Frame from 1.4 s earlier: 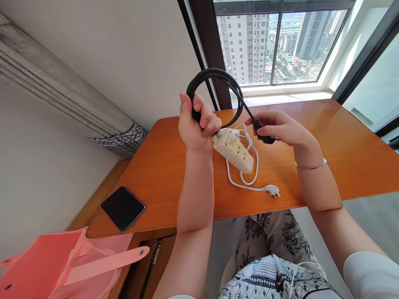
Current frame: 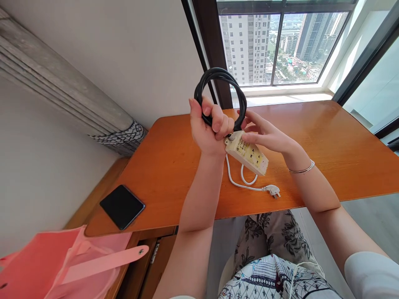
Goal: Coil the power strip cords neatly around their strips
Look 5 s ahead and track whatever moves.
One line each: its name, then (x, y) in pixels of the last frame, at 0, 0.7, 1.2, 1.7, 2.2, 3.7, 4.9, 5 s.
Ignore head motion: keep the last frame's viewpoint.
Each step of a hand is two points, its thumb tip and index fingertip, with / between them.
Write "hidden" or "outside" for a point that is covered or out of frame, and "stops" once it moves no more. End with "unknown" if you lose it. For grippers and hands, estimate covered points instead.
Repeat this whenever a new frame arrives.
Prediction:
beige power strip with black cord: (247, 153) (244, 151) (254, 154) (268, 108) (273, 102) (319, 118) (318, 121) (318, 121)
left hand: (180, 87)/(210, 111) (166, 100)/(190, 111) (181, 94)/(196, 108) (211, 86)/(215, 112) (228, 95)/(237, 110) (251, 114)/(249, 111) stops
right hand: (237, 140)/(234, 122) (242, 130)/(233, 114) (232, 141)/(228, 112) (250, 116)/(246, 109) (262, 101)/(259, 106) (312, 121)/(316, 119) (306, 137)/(306, 133) (308, 137)/(306, 133)

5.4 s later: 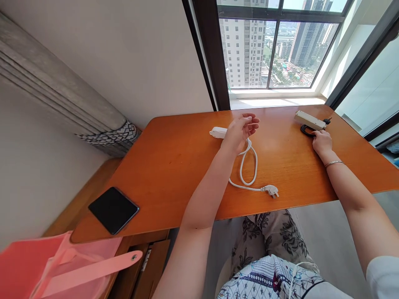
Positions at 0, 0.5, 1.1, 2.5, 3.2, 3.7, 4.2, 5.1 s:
white power strip with white cord: (219, 133) (219, 133) (219, 133) (219, 133) (234, 137) (239, 135) (249, 138) (256, 139)
left hand: (251, 118)/(252, 116) (256, 119)/(256, 119) (245, 135)/(245, 134) (231, 143)/(233, 143) (247, 156)/(251, 150) (249, 155)/(248, 152) (250, 163)/(256, 156) (248, 156)/(246, 157)
right hand: (315, 136)/(311, 134) (315, 136)/(316, 133) (309, 136)/(310, 133) (266, 143)/(263, 142) (254, 160)/(248, 146) (254, 171)/(250, 151) (256, 151)/(257, 149) (285, 127)/(287, 122)

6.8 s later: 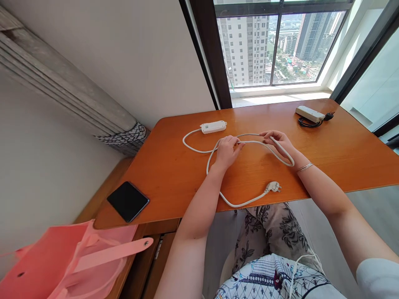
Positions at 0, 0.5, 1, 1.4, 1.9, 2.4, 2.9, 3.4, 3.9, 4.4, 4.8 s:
left hand: (244, 143)/(240, 145) (203, 121)/(208, 137) (192, 135)/(191, 137) (194, 131)/(195, 127) (246, 151)/(253, 144) (248, 157)/(252, 149) (211, 126)/(218, 140) (245, 154)/(247, 154) (223, 129)/(222, 127) (224, 128)/(231, 131) (236, 134)/(247, 134)
right hand: (265, 139)/(266, 139) (271, 131)/(273, 130) (258, 186)/(251, 176) (267, 208)/(260, 198) (257, 194)/(256, 192) (272, 134)/(273, 139) (283, 126)/(284, 127) (275, 129)/(274, 128) (270, 130)/(272, 135) (258, 142)/(255, 145) (251, 159)/(252, 153)

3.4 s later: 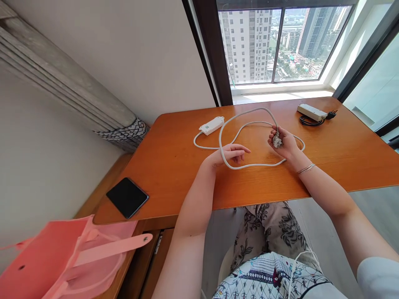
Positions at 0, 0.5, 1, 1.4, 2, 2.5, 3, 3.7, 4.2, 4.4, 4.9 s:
left hand: (245, 152)/(248, 152) (223, 126)/(222, 124) (224, 126)/(231, 128) (237, 132)/(247, 132) (255, 146)/(250, 137) (244, 136)/(244, 137) (252, 137)/(258, 145) (257, 141)/(254, 151) (224, 124)/(230, 141) (222, 125)/(229, 141) (235, 125)/(239, 143)
right hand: (276, 127)/(275, 126) (271, 129)/(272, 134) (258, 141)/(256, 143) (251, 157)/(253, 151) (250, 156)/(254, 152) (269, 127)/(261, 139) (267, 131)/(262, 150) (261, 133)/(266, 146) (257, 143)/(252, 147) (255, 149)/(250, 146) (255, 146)/(253, 149)

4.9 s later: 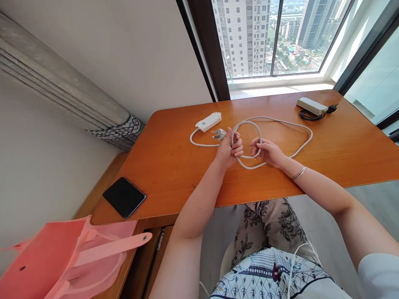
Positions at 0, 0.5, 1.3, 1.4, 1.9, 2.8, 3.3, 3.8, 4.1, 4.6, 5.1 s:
left hand: (233, 121)/(238, 139) (244, 128)/(244, 137) (238, 136)/(246, 134) (238, 135)/(246, 134) (215, 126)/(223, 120) (224, 129)/(230, 128) (236, 135)/(242, 136) (239, 137)/(244, 138) (246, 141)/(241, 141) (241, 142)/(241, 139) (240, 142)/(241, 131)
right hand: (254, 143)/(252, 146) (256, 137)/(254, 136) (262, 133)/(257, 133) (262, 134)/(256, 133) (254, 160)/(252, 154) (263, 136)/(262, 133) (257, 138)/(267, 123) (259, 140)/(267, 119) (262, 145)/(254, 127) (259, 145)/(250, 131) (260, 146)/(250, 132)

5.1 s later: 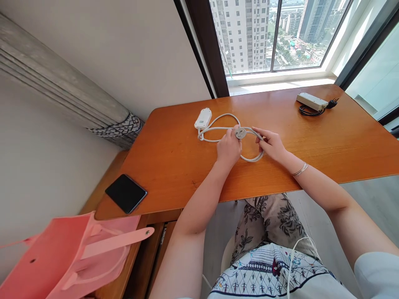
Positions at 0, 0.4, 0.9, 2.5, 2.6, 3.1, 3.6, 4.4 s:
left hand: (239, 139)/(239, 127) (240, 138)/(241, 135) (250, 136)/(247, 140) unknown
right hand: (258, 142)/(248, 129) (261, 142)/(249, 130) (260, 132)/(255, 129) (254, 138)/(251, 125) (254, 137)/(250, 127) (255, 134)/(252, 132) (261, 141)/(255, 129) (260, 143)/(256, 130)

